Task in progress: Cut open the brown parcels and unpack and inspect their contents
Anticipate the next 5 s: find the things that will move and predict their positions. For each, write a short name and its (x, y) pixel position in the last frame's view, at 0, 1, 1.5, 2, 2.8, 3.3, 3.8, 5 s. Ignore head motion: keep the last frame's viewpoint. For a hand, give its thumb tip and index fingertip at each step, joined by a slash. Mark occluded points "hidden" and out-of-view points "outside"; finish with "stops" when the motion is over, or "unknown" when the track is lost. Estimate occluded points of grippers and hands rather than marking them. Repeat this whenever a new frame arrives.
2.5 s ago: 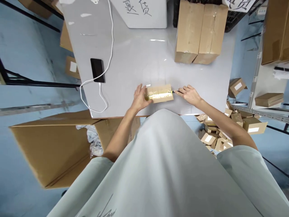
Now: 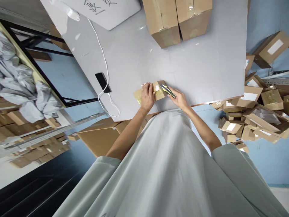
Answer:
yellow and black utility knife: (169, 91) (170, 92) (171, 91) (171, 91) (162, 88) (129, 75) hidden (167, 94)
left hand: (155, 91)/(152, 82) (150, 87)/(150, 79) (158, 92)/(160, 88) (163, 96)/(158, 89) (144, 92)/(143, 91) (151, 102)/(153, 105) (154, 93)/(155, 85) (155, 91)/(154, 84)
right hand: (168, 94)/(167, 87) (169, 96)/(169, 88) (170, 95)/(173, 89) (171, 95)/(171, 87) (158, 90)/(163, 89) (133, 81)/(137, 77) unknown

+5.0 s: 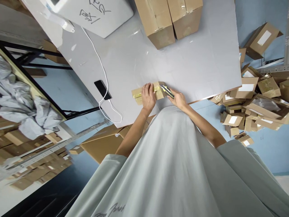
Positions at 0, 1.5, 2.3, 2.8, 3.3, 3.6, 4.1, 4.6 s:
small brown cardboard box: (149, 93) (148, 92) (149, 91) (147, 81) (149, 85) stops
yellow and black utility knife: (168, 92) (192, 88) stops
green and pink product box: hidden (119, 102) (119, 102) (119, 102) (119, 102) (119, 102) (138, 92) (136, 90)
left hand: (155, 90)/(153, 84) (129, 86)/(129, 83) (148, 104)/(146, 91) (146, 95)/(146, 86) (141, 99)/(135, 89) (143, 97)/(135, 87) (150, 91)/(153, 81) (149, 91)/(152, 81)
right hand: (168, 96)/(167, 89) (159, 100)/(157, 93) (160, 101)/(154, 98) (156, 91)/(156, 90) (165, 92)/(167, 83) (165, 90)/(165, 81) (165, 93)/(164, 86) (165, 93)/(163, 84)

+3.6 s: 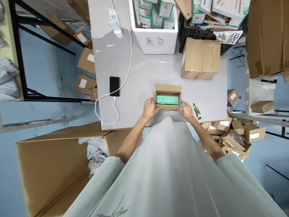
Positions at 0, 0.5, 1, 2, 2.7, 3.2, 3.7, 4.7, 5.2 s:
small brown cardboard box: (168, 98) (167, 99) (167, 98) (169, 100) (218, 103) (220, 103) stops
green and pink product box: (168, 100) (172, 101) (172, 100) (165, 101) (207, 102) (189, 105) (170, 113) (163, 118) (172, 109)
left hand: (159, 107)/(157, 98) (165, 104)/(170, 98) (165, 104)/(169, 97) (162, 105)/(155, 94) (187, 104)/(181, 93) (180, 107)/(171, 98) (147, 102)/(152, 106) (169, 100)/(167, 94) (166, 112)/(169, 111)
right hand: (179, 107)/(180, 101) (178, 109)/(179, 104) (178, 109)/(178, 102) (179, 100)/(178, 99) (221, 113)/(220, 114) (174, 114)/(183, 100) (170, 117)/(174, 101) (162, 107)/(169, 92) (178, 96)/(181, 91)

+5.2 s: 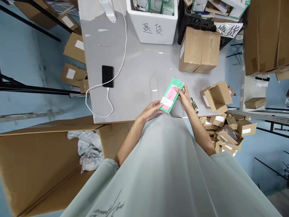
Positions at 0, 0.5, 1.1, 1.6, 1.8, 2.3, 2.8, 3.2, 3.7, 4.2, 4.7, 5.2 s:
green and pink product box: (172, 95) (168, 94) (171, 93) (169, 94) (172, 96) (168, 96) (169, 100) (167, 97) (168, 97) (169, 102) (166, 100) (162, 100)
left hand: (163, 103)/(167, 103) (168, 106)/(161, 99) (165, 106)/(165, 100) (169, 110)/(162, 98) (165, 106)/(163, 99) (168, 110)/(162, 99) (165, 111)/(163, 101) (164, 110)/(159, 98) (165, 110)/(161, 99) (163, 113)/(164, 102) (159, 110)/(158, 98) (159, 111)/(154, 100)
right hand: (176, 87)/(179, 82) (174, 88)/(181, 79) (177, 88)/(178, 80) (172, 89)/(179, 80) (176, 87)/(178, 81) (173, 89)/(178, 81) (172, 94)/(173, 85) (171, 92)/(173, 85) (176, 92)/(175, 83) (173, 98)/(172, 88) (174, 95)/(172, 90) (184, 90)/(181, 85)

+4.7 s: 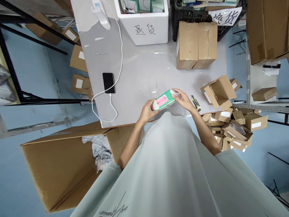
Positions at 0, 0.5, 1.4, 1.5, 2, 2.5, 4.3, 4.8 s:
green and pink product box: (164, 100) (161, 101) (159, 100) (159, 100) (162, 100) (164, 100) (159, 103) (156, 93)
pale blue bottle: hidden hidden hidden hidden hidden hidden (181, 86) (177, 94)
left hand: (159, 111)/(157, 99) (158, 112)/(154, 101) (156, 111)/(153, 99) (157, 111)/(153, 99) (161, 111)/(158, 102) (162, 111)/(159, 101) (155, 112)/(152, 104) (157, 105)/(150, 98)
right hand: (171, 95)/(170, 90) (181, 89)/(178, 83) (173, 96)/(169, 94) (171, 96)/(169, 93) (173, 92)/(176, 93) (180, 85)/(176, 91) (191, 80)/(190, 79) (188, 82)/(184, 81)

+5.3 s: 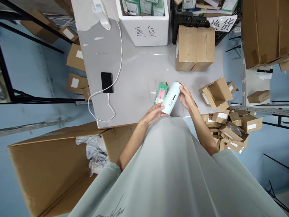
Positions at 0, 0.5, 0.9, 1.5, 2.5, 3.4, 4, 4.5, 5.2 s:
green and pink product box: (161, 93) (161, 93) (161, 93) (161, 93) (161, 93) (160, 94) (161, 91) (156, 99) (159, 102)
pale blue bottle: (172, 98) (174, 99) (172, 98) (171, 97) (171, 97) (181, 93) (183, 93) (188, 88) (182, 85)
left hand: (166, 106)/(170, 104) (165, 108)/(171, 104) (170, 113)/(170, 101) (167, 111)/(167, 99) (164, 104)/(169, 105) (164, 105)/(154, 98) (161, 103)/(155, 95) (148, 109)/(148, 97) (148, 110)/(152, 97)
right hand: (178, 84)/(175, 82) (179, 85)/(173, 83) (176, 85)/(171, 82) (176, 86)/(173, 80) (179, 83)/(175, 80) (186, 87)/(189, 81) (190, 88)/(193, 82) (200, 81)/(200, 73) (187, 79)/(190, 69)

